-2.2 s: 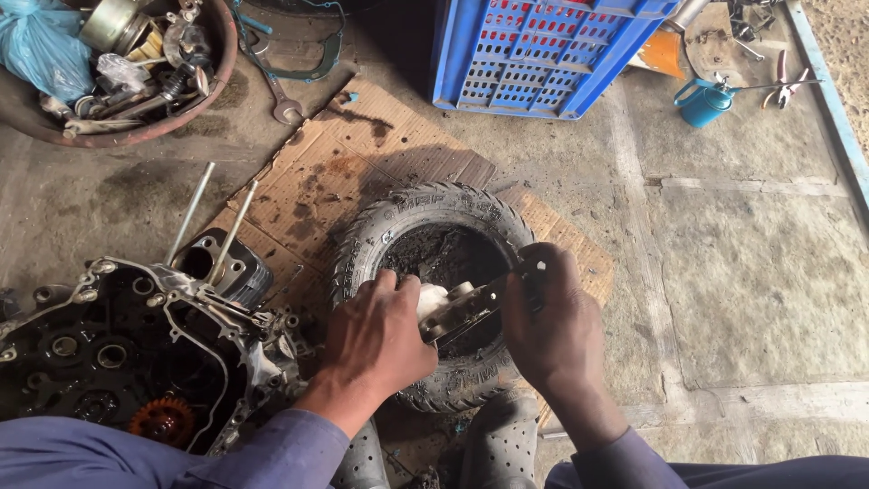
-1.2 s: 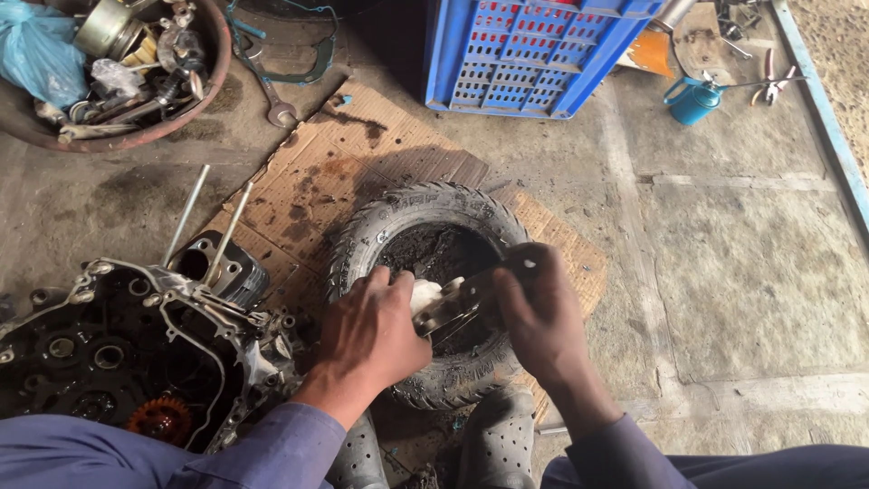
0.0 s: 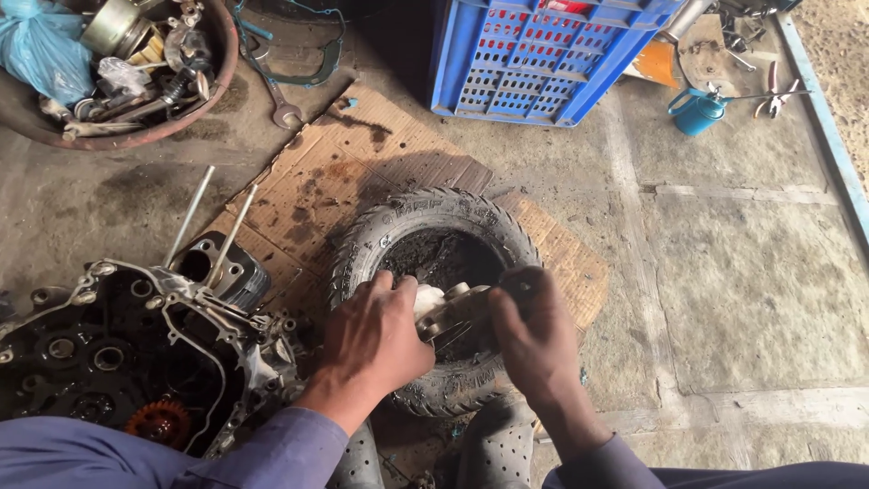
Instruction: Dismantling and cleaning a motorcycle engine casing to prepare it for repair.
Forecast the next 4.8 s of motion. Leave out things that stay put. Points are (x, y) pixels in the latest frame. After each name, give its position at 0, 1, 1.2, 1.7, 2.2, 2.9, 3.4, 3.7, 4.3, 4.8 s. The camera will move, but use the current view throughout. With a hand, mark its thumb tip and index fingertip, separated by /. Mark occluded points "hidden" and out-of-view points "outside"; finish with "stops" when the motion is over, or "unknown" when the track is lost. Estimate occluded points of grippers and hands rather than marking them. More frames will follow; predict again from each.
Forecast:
flat metal scraper blade: (485, 302) (505, 284) (497, 299) (484, 298) (482, 295) (482, 299) (484, 301) (474, 302) hidden hidden
right hand: (496, 294)/(501, 281) (512, 295)/(510, 280) (518, 308)/(520, 292) (490, 323)/(492, 285) (486, 319)/(492, 282) (481, 324)/(492, 287) (482, 324)/(496, 287) (476, 326)/(484, 291) (467, 323)/(474, 278) (469, 331)/(472, 286)

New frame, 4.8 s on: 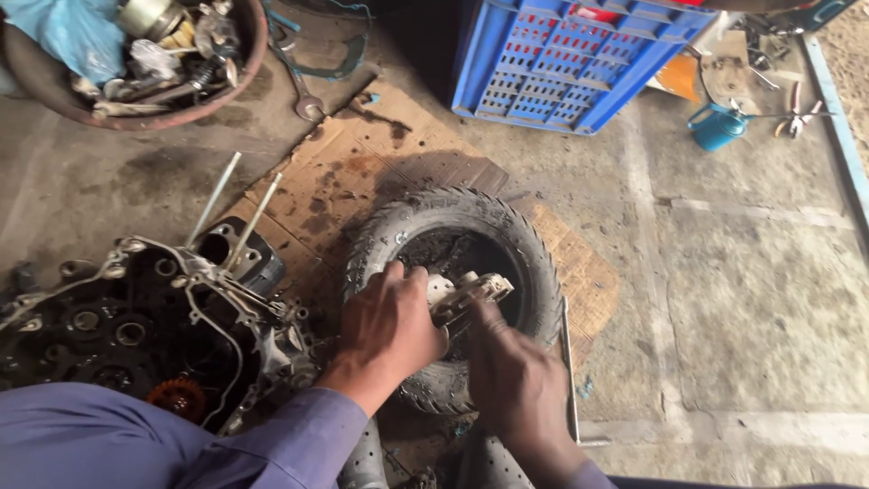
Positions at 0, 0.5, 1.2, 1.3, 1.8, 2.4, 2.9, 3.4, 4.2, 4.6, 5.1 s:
silver engine side cover: (447, 307) (446, 305) (445, 306) (449, 304) (450, 304) (453, 302) (451, 304) (453, 308) (469, 344) stops
flat metal scraper blade: hidden hidden hidden hidden (504, 299) (511, 298) (500, 301) (537, 277) (557, 327) (558, 323) (559, 319)
left hand: (429, 328)/(417, 290) (427, 324)/(419, 291) (425, 328)/(418, 287) (426, 328)/(414, 292) (431, 330)/(418, 289) (432, 329)/(417, 288) (433, 329)/(421, 292) (435, 334)/(422, 294) (454, 348)/(449, 314) (452, 351)/(449, 313) (445, 343)/(447, 310)
right hand: (487, 328)/(492, 284) (478, 333)/(475, 296) (475, 333)/(466, 296) (499, 321)/(493, 296) (499, 321)/(502, 302) (509, 315)/(512, 299) (499, 321)/(501, 300) (554, 287)/(557, 279) (566, 329)/(555, 320) (563, 324)/(557, 313) (568, 310)/(560, 299)

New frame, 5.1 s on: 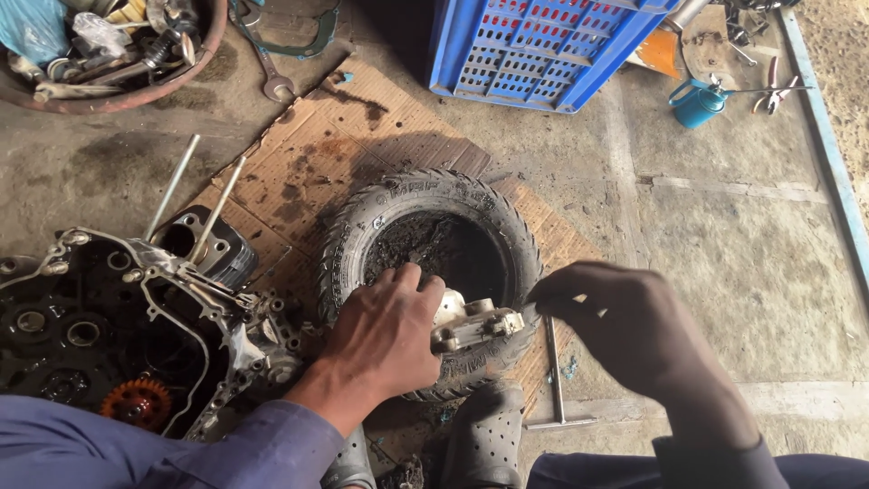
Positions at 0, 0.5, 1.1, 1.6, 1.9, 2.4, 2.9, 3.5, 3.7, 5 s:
flat metal scraper blade: (536, 310) (515, 317) (523, 310) (497, 319) (516, 302) (509, 299) (520, 297) (496, 321) (513, 311) (538, 299)
left hand: (419, 336)/(422, 301) (423, 338)/(426, 301) (423, 338)/(428, 303) (421, 345)/(427, 296) (411, 339)/(424, 299) (419, 343)/(425, 293) (419, 348)/(426, 296) (429, 358)/(422, 311) (435, 364)/(421, 312) (429, 345)/(420, 310)
right hand: (546, 301)/(538, 289) (511, 313)/(506, 299) (519, 315)/(514, 298) (503, 324)/(501, 322) (529, 303)/(531, 292) (524, 294)/(521, 276) (527, 286)/(529, 277) (514, 291)/(507, 287) (525, 291)/(517, 288) (556, 283)/(548, 283)

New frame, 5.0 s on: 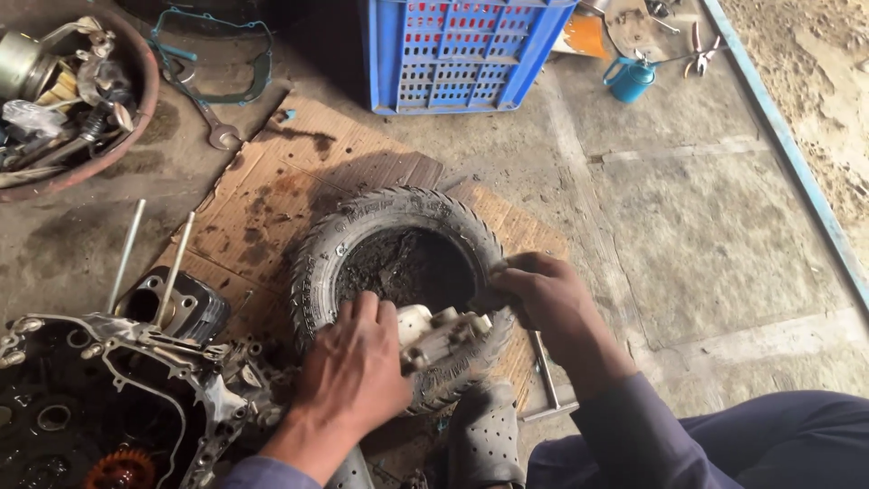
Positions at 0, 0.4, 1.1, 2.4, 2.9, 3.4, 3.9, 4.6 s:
silver engine side cover: (418, 348) (402, 332) (398, 322) (381, 336) (383, 318) (387, 316) stops
flat metal scraper blade: (490, 295) (480, 296) (468, 289) (403, 325) (408, 307) (403, 326) (397, 338) (408, 310)
left hand: (394, 360)/(379, 329) (387, 354)/(368, 312) (393, 349)/(363, 315) (387, 406)/(357, 329) (395, 384)/(364, 292) (395, 384)/(366, 282) (390, 395)/(362, 275) (385, 395)/(358, 272)
right hand: (503, 276)/(497, 278) (490, 282)/(487, 274) (481, 273)/(482, 266) (415, 300)/(417, 292) (417, 304)/(424, 291) (414, 300)/(418, 295) (409, 310)/(423, 300) (413, 286)/(426, 285)

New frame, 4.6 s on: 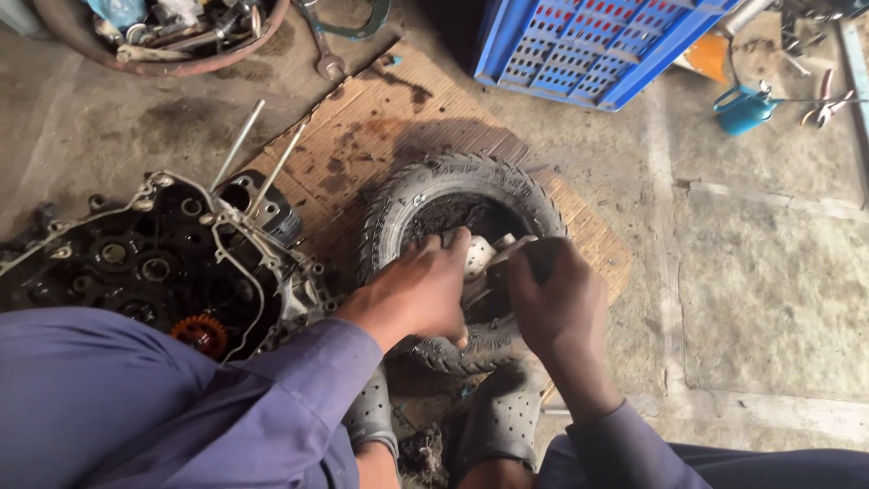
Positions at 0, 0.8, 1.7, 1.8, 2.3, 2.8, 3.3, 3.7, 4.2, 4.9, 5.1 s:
silver engine side cover: (474, 270) (474, 271) (474, 271) (472, 270) (474, 268) (474, 271) (473, 271) (474, 270) (470, 275) (462, 285) (458, 283)
left hand: (456, 348)/(455, 227) (456, 342)/(450, 228) (450, 335)/(446, 226) (450, 337)/(446, 226) (450, 333)/(446, 223) (454, 335)/(446, 222) (456, 336)/(447, 222) (455, 335)/(447, 223) (452, 327)/(446, 223) (454, 323)/(438, 223) (451, 318)/(437, 222)
right hand: (511, 254)/(521, 256) (515, 267)/(529, 263) (516, 261)/(524, 249) (518, 261)/(524, 247) (503, 269)/(509, 259) (505, 269)/(512, 257) (513, 283)/(520, 266) (510, 299)/(513, 287) (505, 314)/(502, 299) (486, 341)/(487, 338) (481, 323)/(483, 327)

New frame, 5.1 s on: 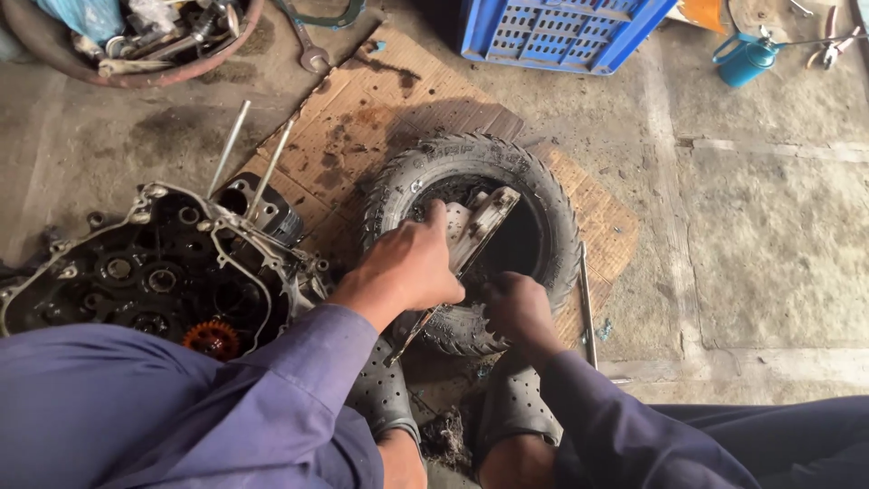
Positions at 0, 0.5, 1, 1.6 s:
silver engine side cover: (456, 258) (455, 252) (503, 235) (530, 257)
flat metal scraper blade: hidden hidden (808, 172) (842, 186)
left hand: (452, 293)/(429, 199) (440, 277)/(422, 198) (411, 253)/(421, 199) (428, 274)/(451, 271)
right hand: (488, 298)/(490, 301) (534, 297)/(543, 317) (826, 190)/(767, 211) outside/(816, 223)

